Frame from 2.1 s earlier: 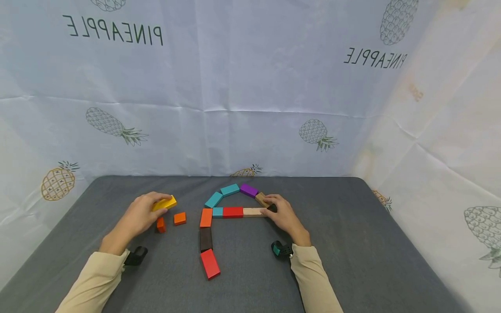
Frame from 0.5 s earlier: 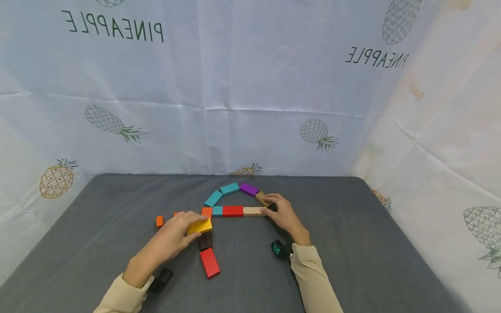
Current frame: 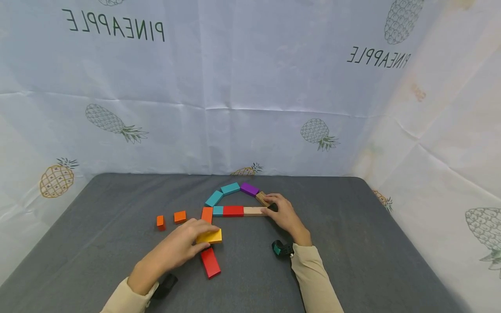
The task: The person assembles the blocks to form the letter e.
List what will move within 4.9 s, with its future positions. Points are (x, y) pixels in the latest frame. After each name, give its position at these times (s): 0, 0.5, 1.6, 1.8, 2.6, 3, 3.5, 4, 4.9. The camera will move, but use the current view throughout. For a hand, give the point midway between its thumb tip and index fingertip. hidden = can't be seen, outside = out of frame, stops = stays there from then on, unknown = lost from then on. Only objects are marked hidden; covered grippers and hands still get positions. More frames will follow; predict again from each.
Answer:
yellow rectangular block: (210, 237) (220, 249) (235, 278) (235, 279) (234, 278) (234, 278) (234, 278) (236, 278) (238, 271)
red rectangular block: (210, 263) (210, 263) (210, 263) (210, 263) (212, 266) (214, 266) (213, 262) (219, 269) (219, 269)
left hand: (212, 242) (223, 254) (239, 286) (239, 288) (212, 276) (216, 276) (216, 265) (228, 285) (229, 280)

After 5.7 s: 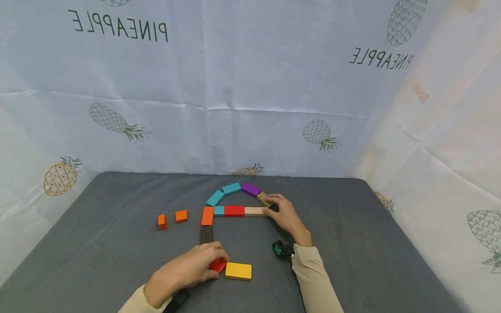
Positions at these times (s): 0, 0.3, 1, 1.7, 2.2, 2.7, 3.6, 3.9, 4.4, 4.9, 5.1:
left hand: (222, 277) (223, 275) (223, 268) (219, 268) (233, 274) (232, 276) (215, 267) (215, 267) (233, 275) stops

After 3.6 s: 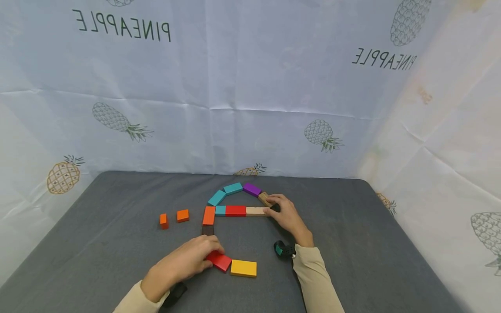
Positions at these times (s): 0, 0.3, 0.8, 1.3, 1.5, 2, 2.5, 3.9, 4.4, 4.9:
left hand: (216, 267) (217, 267) (234, 274) (235, 275) (234, 276) (233, 270) (208, 235) (171, 224) (167, 226) (168, 228)

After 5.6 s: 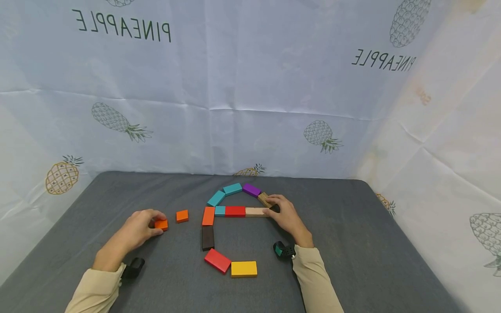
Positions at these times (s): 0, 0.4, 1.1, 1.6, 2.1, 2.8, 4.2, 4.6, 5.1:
small orange square block: (161, 224) (170, 221) (208, 232) (235, 245) (255, 259) (264, 267) stops
left hand: (161, 230) (170, 226) (209, 238) (237, 251) (257, 267) (267, 277) (260, 278) (260, 277) (251, 257)

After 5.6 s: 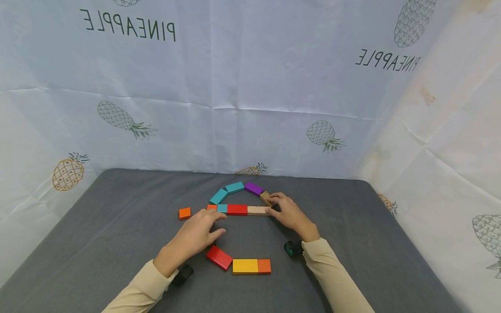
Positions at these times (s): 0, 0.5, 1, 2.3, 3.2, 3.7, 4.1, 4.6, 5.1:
small orange square block: (185, 213) (186, 213) (187, 213) (195, 215) (234, 230) (259, 249) (275, 263) (281, 269) (280, 268)
left hand: (224, 229) (202, 219) (191, 218) (199, 219) (238, 235) (264, 254) (281, 269) (287, 277) (284, 277)

